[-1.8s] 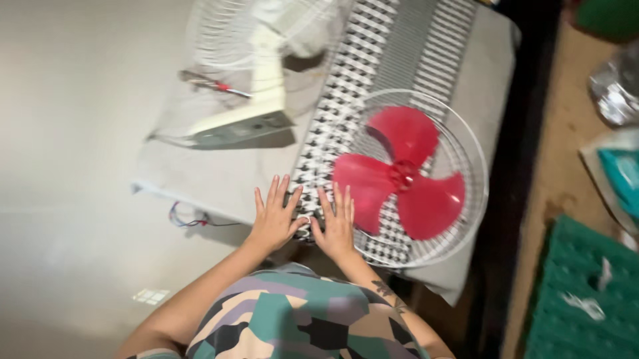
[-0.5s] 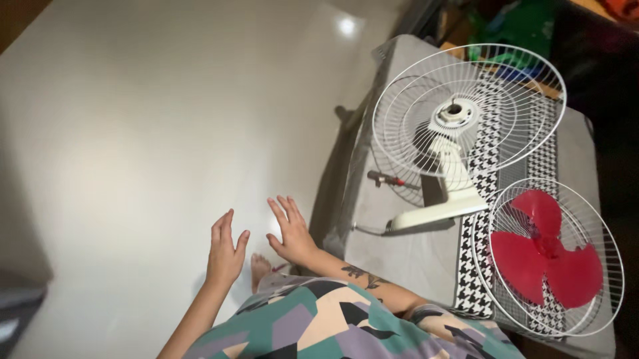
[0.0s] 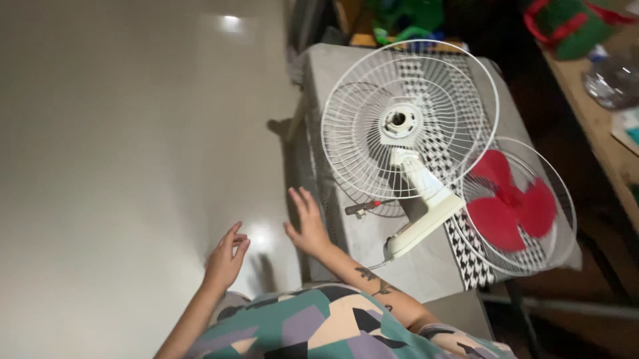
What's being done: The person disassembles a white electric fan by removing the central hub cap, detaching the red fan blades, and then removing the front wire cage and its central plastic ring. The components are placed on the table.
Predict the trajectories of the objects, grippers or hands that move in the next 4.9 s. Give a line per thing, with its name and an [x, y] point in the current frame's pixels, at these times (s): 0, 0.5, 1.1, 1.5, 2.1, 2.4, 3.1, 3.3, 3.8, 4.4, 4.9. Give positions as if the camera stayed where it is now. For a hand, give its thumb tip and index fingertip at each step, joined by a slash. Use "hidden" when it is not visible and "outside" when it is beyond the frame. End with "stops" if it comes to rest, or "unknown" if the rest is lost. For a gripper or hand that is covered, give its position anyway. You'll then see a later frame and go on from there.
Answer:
white plastic ring nut: [399, 120] [399, 120] [399, 120] [399, 120] [396, 122] [396, 118] [400, 120] [397, 126] [395, 133] [397, 126] [397, 126]
left hand: [246, 240]/[238, 223] [261, 162]/[265, 159] [308, 133]/[311, 134] [359, 110]/[368, 108] [384, 111]/[414, 108] [381, 111]/[417, 101] [384, 115]/[421, 110] [384, 117]/[423, 110] [377, 109]/[423, 102] [381, 125]/[416, 112] [372, 126]/[408, 124]
right hand: [286, 225]/[293, 189] [340, 162]/[368, 148] [371, 132]/[402, 125] [374, 129]/[409, 131] [381, 127]/[406, 129] [381, 126]/[406, 124] [383, 126]/[411, 130] [383, 129]/[406, 140] [387, 129]/[401, 147] [378, 144]/[414, 138] [379, 137]/[416, 129]

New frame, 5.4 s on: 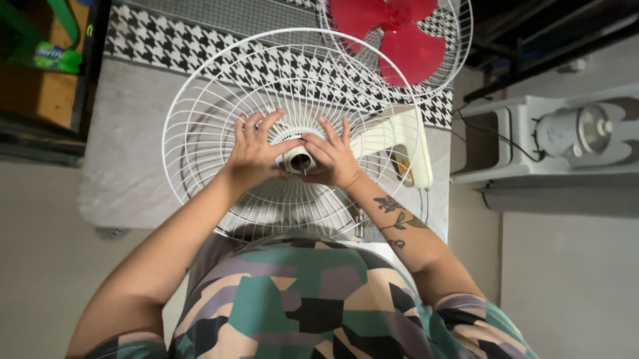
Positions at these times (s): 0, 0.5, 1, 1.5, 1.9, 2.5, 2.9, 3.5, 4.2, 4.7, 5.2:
white electric fan body: [373, 137] [375, 136] [385, 133] [392, 135] [387, 132] [383, 134] stops
left hand: [285, 179]/[298, 145] [287, 176]/[300, 143] [283, 177]/[294, 126] [282, 179]/[329, 156] [295, 179]/[313, 158] [298, 176]/[302, 145] [300, 176]/[298, 145] [296, 182]/[300, 146] [308, 170]/[295, 146] [312, 178]/[289, 146] [285, 177]/[305, 144]
right hand: [303, 175]/[306, 142] [316, 176]/[306, 145] [319, 170]/[331, 128] [327, 172]/[331, 130] [313, 176]/[327, 133] [316, 171]/[324, 136] [318, 169]/[324, 135] [315, 169]/[311, 147] [317, 156]/[305, 144] [316, 176]/[309, 146] [310, 173]/[309, 146]

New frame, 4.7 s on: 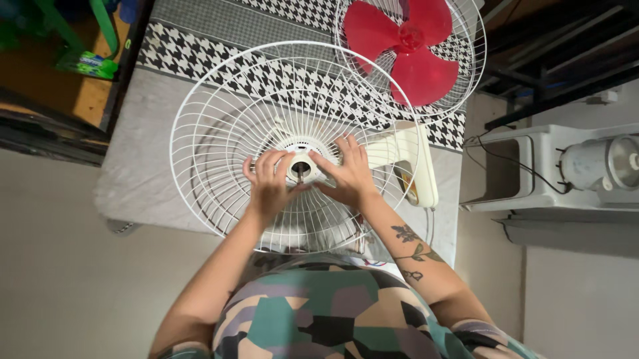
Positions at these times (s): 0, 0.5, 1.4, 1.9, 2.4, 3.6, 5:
left hand: [312, 187]/[291, 154] [286, 184]/[306, 153] [320, 180]/[286, 158] [285, 184]/[302, 151] [293, 187]/[296, 154] [264, 165]/[265, 143] [271, 170]/[266, 140]
right hand: [316, 186]/[310, 155] [312, 183]/[312, 156] [318, 165]/[315, 145] [307, 197]/[313, 162] [308, 187]/[303, 154] [281, 187]/[306, 150] [292, 179]/[314, 154]

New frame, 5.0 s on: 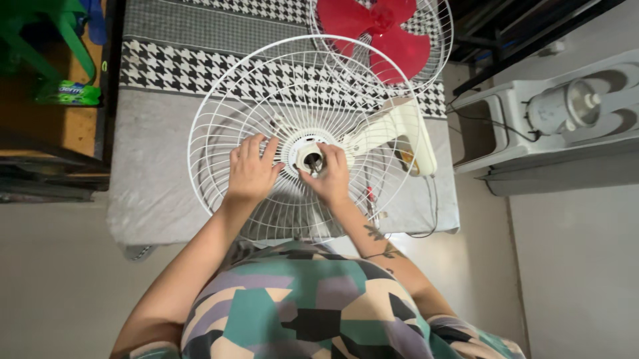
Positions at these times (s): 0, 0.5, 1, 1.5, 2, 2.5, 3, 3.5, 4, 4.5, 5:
left hand: [282, 166]/[274, 138] [284, 166]/[271, 137] [284, 164]/[271, 136] [290, 172]/[296, 150] [280, 180]/[297, 156] [282, 185]/[297, 154] [289, 182]/[297, 163] [287, 185]/[297, 169] [286, 183]/[298, 174] [282, 180]/[297, 166] [284, 184]/[296, 173]
right hand: [302, 171]/[320, 144] [314, 189]/[307, 147] [304, 171]/[306, 144] [295, 177]/[329, 152] [302, 172]/[317, 144] [322, 179]/[302, 154] [309, 181]/[319, 150] [326, 181]/[306, 156] [325, 187]/[328, 164] [338, 190]/[344, 164] [297, 185]/[325, 158]

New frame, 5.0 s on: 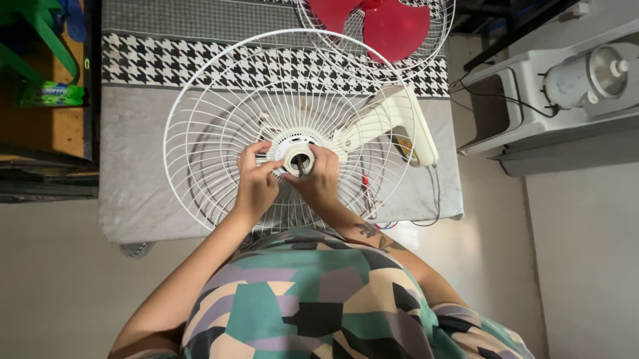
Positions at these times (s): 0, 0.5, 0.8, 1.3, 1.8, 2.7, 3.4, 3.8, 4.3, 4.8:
large white wire cage: [289, 135] [288, 134] [287, 135] [287, 134] [287, 136] [288, 135] [289, 130] [287, 113] [283, 132] [282, 139]
white plastic ring nut: [300, 161] [294, 162] [296, 159] [296, 160] [294, 161] [291, 161] [301, 155] [302, 137] [316, 121] [316, 121]
left hand: [270, 176]/[282, 164] [268, 177]/[282, 148] [271, 175]/[285, 154] [275, 172]/[282, 152] [273, 169]/[285, 145] [281, 173]/[282, 149] [278, 166]/[281, 143] [290, 160]/[286, 124] [289, 170]/[290, 119] [297, 175]/[287, 119]
right hand: [286, 177]/[312, 147] [309, 173]/[287, 149] [306, 182]/[302, 145] [301, 178]/[296, 142] [303, 176]/[299, 141] [317, 174]/[288, 144] [302, 173]/[307, 137] [298, 153]/[306, 118] [383, 124]/[412, 96] [380, 137]/[385, 100]

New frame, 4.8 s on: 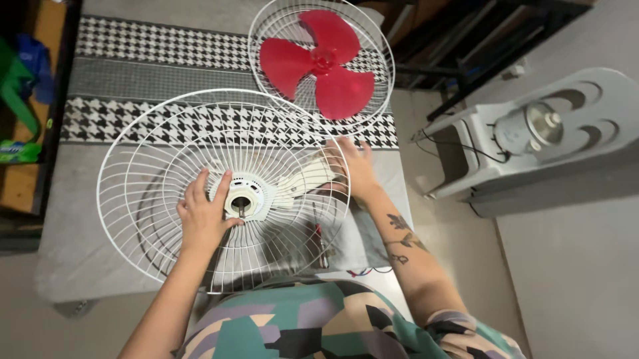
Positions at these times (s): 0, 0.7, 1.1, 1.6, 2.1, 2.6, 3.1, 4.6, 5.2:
white electric fan body: [308, 176] [302, 167] [302, 158] [319, 151] [309, 153] stops
large white wire cage: [226, 191] [227, 169] [233, 155] [234, 154] [235, 153] [235, 155] [234, 153] [238, 165] [240, 165]
white plastic ring nut: [241, 203] [241, 203] [241, 203] [241, 203] [231, 171] [239, 173] [242, 173] [243, 180] [246, 183]
left hand: [242, 225]/[229, 173] [240, 203]/[228, 148] [245, 192]/[236, 149] [239, 192]/[235, 158] [242, 191]/[232, 160] [239, 199]/[225, 177] [232, 187]/[229, 163] [222, 184]/[204, 151] [220, 184]/[207, 151]
right hand: [325, 186]/[327, 153] [321, 174]/[310, 147] [325, 168]/[319, 135] [292, 176]/[285, 163] [250, 187]/[244, 155] [258, 178]/[250, 149] [262, 181]/[258, 159] [239, 204]/[244, 159] [259, 198]/[236, 169]

